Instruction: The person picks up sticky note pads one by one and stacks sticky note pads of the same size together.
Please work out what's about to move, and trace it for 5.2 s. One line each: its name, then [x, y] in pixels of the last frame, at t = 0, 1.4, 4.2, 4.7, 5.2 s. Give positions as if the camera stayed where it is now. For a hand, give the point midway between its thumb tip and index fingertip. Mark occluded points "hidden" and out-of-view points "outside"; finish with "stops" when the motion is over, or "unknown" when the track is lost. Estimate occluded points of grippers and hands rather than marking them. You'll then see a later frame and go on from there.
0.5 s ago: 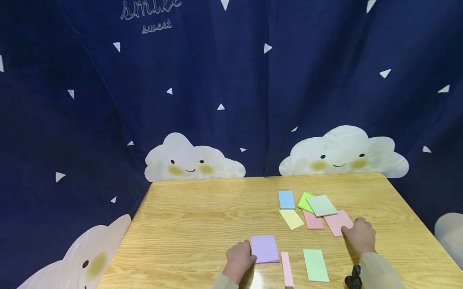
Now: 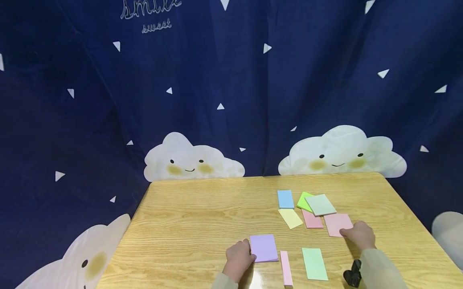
light pink square sticky note pad: [339, 225] [339, 236] hidden [329, 228] [327, 225]

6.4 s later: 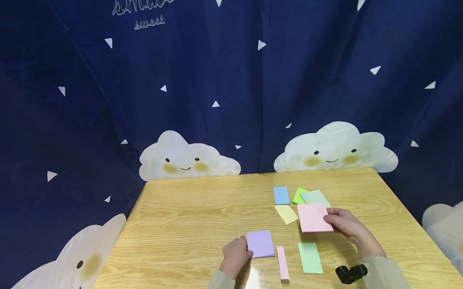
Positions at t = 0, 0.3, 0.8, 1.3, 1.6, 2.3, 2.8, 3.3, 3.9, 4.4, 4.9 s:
light pink square sticky note pad: [314, 218] [313, 217] [309, 216] [305, 216] [300, 215] [283, 218] [275, 225] [268, 232] [263, 237] [261, 238] [260, 240]
purple square sticky note pad: [260, 244] [260, 244] [260, 244] [260, 244] [260, 244] [260, 244] [260, 244] [260, 244] [260, 244] [260, 244] [263, 254]
right hand: [326, 215] [325, 215] [321, 214] [317, 214] [311, 213] [294, 215] [286, 222] [278, 231] [273, 235] stops

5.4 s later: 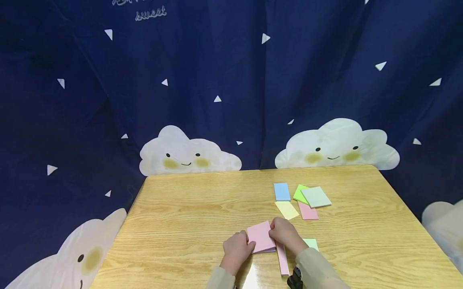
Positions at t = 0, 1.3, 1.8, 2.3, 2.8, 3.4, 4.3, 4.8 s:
right hand: [276, 232] [270, 234] [283, 223] [302, 219] [312, 219] [319, 215] stops

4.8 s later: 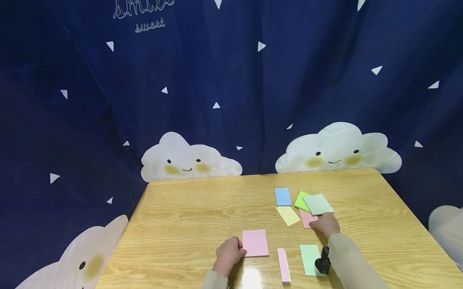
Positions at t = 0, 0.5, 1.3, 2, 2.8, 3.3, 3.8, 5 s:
darker pink rectangular sticky note pad: [309, 218] [308, 221] [308, 225] [309, 228] [307, 224] [303, 222] [298, 222] [293, 225]
right hand: [318, 223] [318, 225] [316, 229] [316, 231] [313, 225] [310, 223] [306, 223] [301, 226]

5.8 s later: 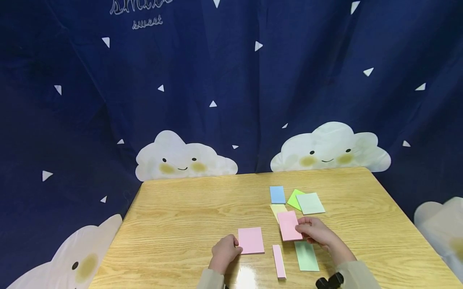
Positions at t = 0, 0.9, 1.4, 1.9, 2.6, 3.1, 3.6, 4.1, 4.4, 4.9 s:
darker pink rectangular sticky note pad: [289, 226] [294, 233] [298, 235] [301, 239] [306, 248] [307, 251] [307, 254] stops
right hand: [297, 226] [302, 234] [305, 236] [308, 241] [314, 249] [315, 253] [315, 256] stops

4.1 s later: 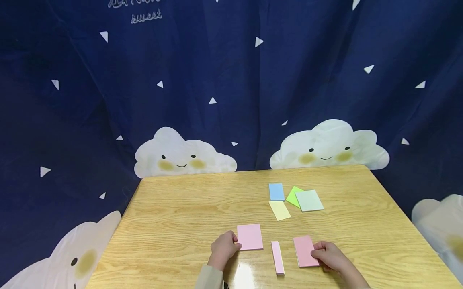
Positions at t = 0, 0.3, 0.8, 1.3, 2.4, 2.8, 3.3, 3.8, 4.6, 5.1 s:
right hand: [314, 252] [315, 253] [316, 254] [317, 255] [314, 223] [310, 217] [305, 212] [300, 211] [295, 213] [292, 214]

